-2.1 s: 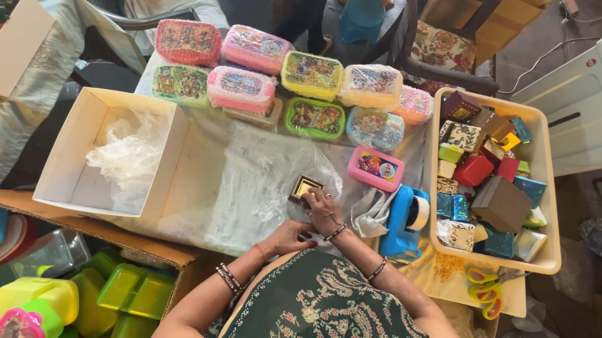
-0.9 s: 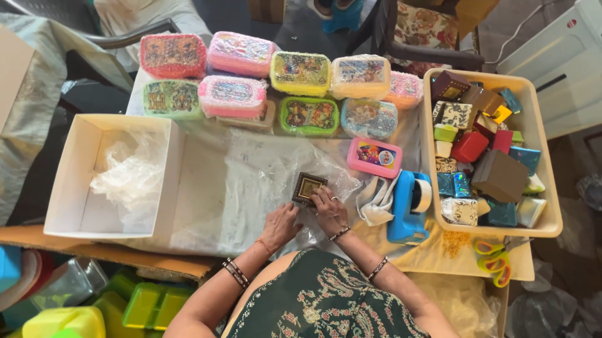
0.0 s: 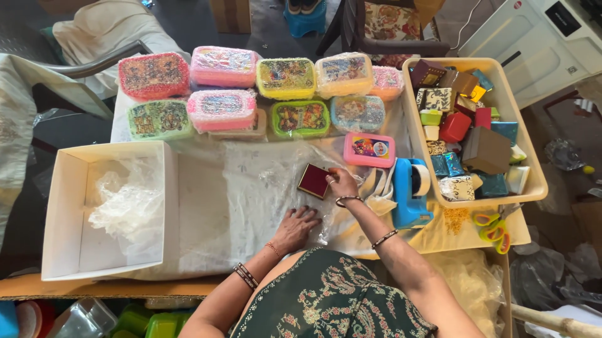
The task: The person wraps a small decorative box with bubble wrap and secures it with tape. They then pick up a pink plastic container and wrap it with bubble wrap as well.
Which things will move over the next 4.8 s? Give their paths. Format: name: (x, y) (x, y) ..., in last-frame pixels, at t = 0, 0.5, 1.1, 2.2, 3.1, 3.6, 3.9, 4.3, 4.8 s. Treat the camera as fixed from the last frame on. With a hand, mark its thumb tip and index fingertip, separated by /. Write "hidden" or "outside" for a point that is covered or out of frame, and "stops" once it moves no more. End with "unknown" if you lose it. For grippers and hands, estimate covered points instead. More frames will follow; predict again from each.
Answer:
clear plastic wrapping sheet: (310, 184) (310, 184) (315, 184) (317, 177) (324, 176) (324, 175) (321, 179) (319, 181) (324, 176)
left hand: (308, 230)/(320, 221) (309, 230)/(321, 221) (296, 196)/(297, 188) (316, 199)/(322, 189) (326, 196)/(323, 175) (313, 188)/(317, 170) (297, 186)/(284, 179) (291, 203)/(286, 200) (319, 182)/(318, 172)
right hand: (326, 176)/(330, 169) (313, 198)/(321, 165) (319, 210)/(329, 183) (329, 212)/(322, 199) (327, 185)/(332, 183) (324, 194)/(319, 185) stops

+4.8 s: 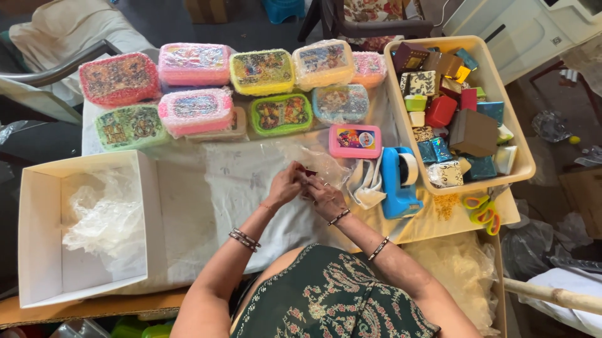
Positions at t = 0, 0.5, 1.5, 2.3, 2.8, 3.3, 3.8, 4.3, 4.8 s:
clear plastic wrapping sheet: (310, 171) (309, 173) (300, 173) (311, 173) (303, 177) (300, 179) (298, 179) (292, 185) (291, 182)
left hand: (304, 179)/(302, 169) (301, 186)/(277, 167) (301, 185)/(284, 169) (305, 172)/(302, 164) (302, 207)/(301, 187) (292, 199)/(299, 190) (290, 200)/(296, 192) (275, 183)/(274, 184) (259, 161)/(260, 163)
right hand: (309, 195)/(304, 184) (314, 193)/(316, 182) (309, 184)/(306, 178) (312, 194)/(305, 182) (314, 198)/(307, 187) (310, 188)/(307, 176) (310, 199)/(303, 180) (311, 196)/(306, 183) (311, 197)/(307, 188)

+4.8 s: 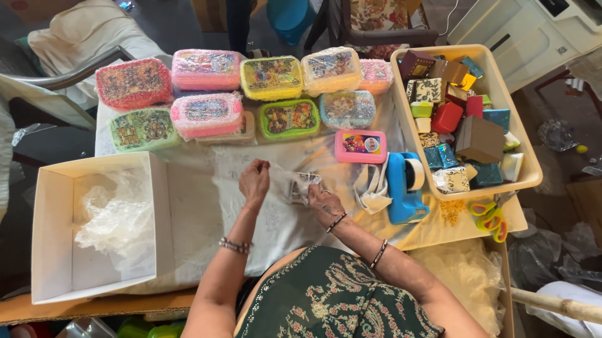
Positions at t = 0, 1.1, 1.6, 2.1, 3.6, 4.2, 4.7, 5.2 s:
small square maroon box with gold-patterned lid: (306, 186) (304, 184) (305, 182) (304, 183) (309, 189) (301, 191) (306, 161) (290, 129)
clear plastic wrapping sheet: (298, 185) (304, 183) (305, 182) (304, 182) (309, 189) (301, 191) (306, 161) (290, 129)
left hand: (268, 163)/(268, 165) (307, 199)/(309, 193) (309, 213)/(311, 199) (301, 212)/(307, 182) (300, 193)/(300, 182) (287, 182)/(284, 177) (275, 201)/(266, 184) (273, 198)/(265, 184)
right hand: (318, 200)/(313, 191) (314, 200)/(312, 193) (317, 199)/(306, 185) (320, 206)/(309, 187) (325, 179)/(320, 178) (317, 192)/(313, 188) (321, 165)/(319, 165) (305, 133)/(303, 136)

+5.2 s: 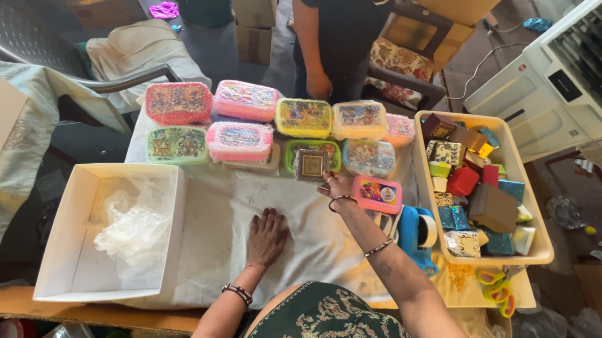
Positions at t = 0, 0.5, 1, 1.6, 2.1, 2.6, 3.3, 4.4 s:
small square maroon box with gold-patterned lid: (311, 165) (403, 157) (411, 157) (405, 166) (409, 172) (404, 170) stops
clear plastic wrapping sheet: (311, 165) (403, 157) (411, 157) (405, 166) (409, 172) (404, 170) stops
right hand: (325, 171)/(323, 173) (411, 165)/(411, 165) (424, 163)/(429, 165) (414, 175)/(413, 178) (413, 179)/(410, 183) (408, 174)/(406, 177) (412, 181)/(422, 177) (334, 243)/(332, 233)

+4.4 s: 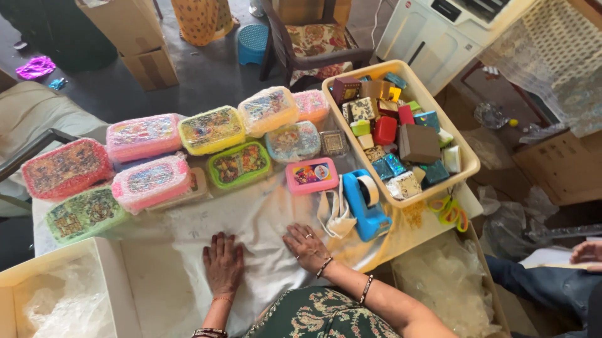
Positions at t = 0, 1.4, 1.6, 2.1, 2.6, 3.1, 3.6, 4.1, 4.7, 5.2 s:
dark purple hinged jewelry box: (345, 91) (345, 91) (345, 91) (349, 91) (355, 138) (300, 223) (283, 242) (288, 246) (287, 244) (290, 241)
left hand: (239, 248)/(231, 236) (305, 244)/(295, 226) (305, 244)/(295, 226) (307, 243)/(297, 224) (304, 246)/(293, 227) (278, 234)/(277, 220) (268, 235)/(287, 233) (272, 238)/(295, 242) (282, 245)/(276, 231) (284, 257)/(282, 234)
right hand: (291, 245)/(285, 236) (351, 127)/(348, 123) (349, 97)/(346, 86) (352, 84)/(345, 80) (369, 128)/(362, 127) (311, 209)/(299, 218) (291, 256)/(287, 219) (297, 247)/(283, 224) (292, 259)/(282, 223) (309, 225)/(292, 225)

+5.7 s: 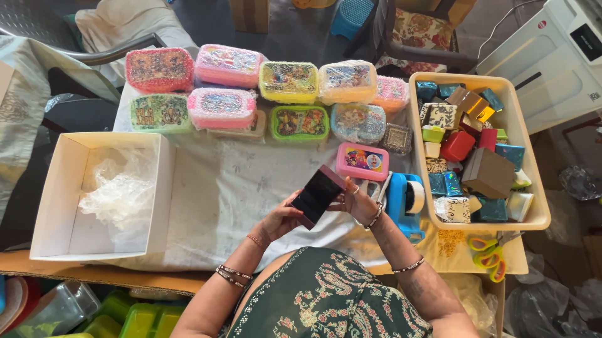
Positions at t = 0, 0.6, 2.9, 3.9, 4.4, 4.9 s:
dark purple hinged jewelry box: (317, 197) (309, 196) (293, 190) (309, 203) (309, 208) (313, 200)
left hand: (300, 213)/(309, 190) (304, 204)/(301, 185) (292, 199)/(289, 192) (303, 208)/(303, 196) (290, 192)/(310, 198) (306, 197)/(309, 187)
right hand: (349, 179)/(327, 182) (329, 186)/(321, 175) outside (323, 187)/(317, 180) (321, 197)/(319, 187) (319, 222)/(334, 172)

